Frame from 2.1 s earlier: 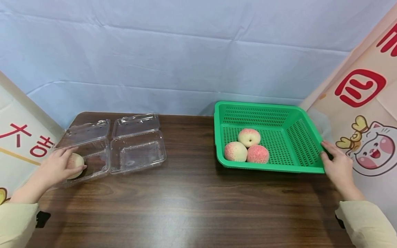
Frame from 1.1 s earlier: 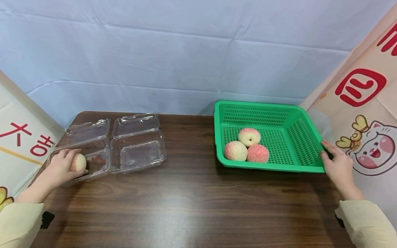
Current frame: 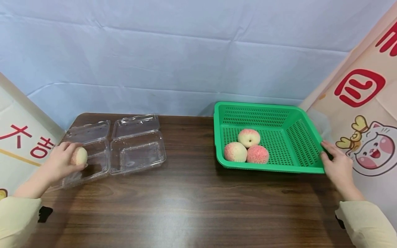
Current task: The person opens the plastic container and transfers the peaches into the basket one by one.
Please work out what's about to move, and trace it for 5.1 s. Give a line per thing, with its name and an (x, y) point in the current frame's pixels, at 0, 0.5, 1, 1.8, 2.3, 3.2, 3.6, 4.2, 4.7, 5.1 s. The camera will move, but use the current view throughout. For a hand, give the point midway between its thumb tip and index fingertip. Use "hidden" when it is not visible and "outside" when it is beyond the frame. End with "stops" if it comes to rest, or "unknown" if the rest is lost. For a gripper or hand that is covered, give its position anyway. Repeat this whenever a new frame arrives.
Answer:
pale yellow-pink peach: (78, 157) (83, 152) (90, 149) (102, 145) (110, 143) (126, 141) (130, 140) (138, 139) (146, 138) (151, 137)
left hand: (88, 156) (93, 151) (101, 148) (113, 145) (121, 143) (137, 141) (141, 141) (149, 139) (157, 138) (161, 139)

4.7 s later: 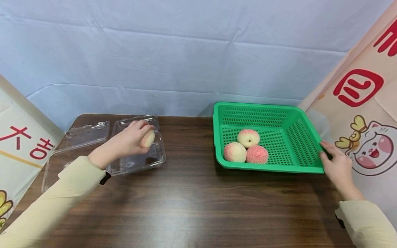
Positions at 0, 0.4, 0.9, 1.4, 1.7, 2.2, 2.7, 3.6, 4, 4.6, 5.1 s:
pale yellow-pink peach: (146, 138) (150, 138) (158, 136) (166, 135) (172, 134) (178, 132) (184, 130) (194, 130) (199, 129) (206, 128) (212, 126)
left hand: (156, 139) (160, 139) (168, 138) (176, 136) (182, 136) (188, 134) (195, 133) (204, 131) (209, 131) (216, 129) (222, 128)

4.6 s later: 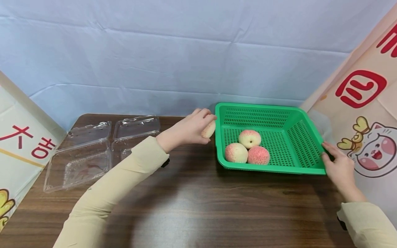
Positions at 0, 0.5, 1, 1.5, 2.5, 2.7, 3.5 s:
pale yellow-pink peach: (207, 128) (214, 127) (219, 126) (225, 125) (234, 127) stops
left hand: (217, 129) (223, 128) (229, 127) (236, 127) (245, 129) stops

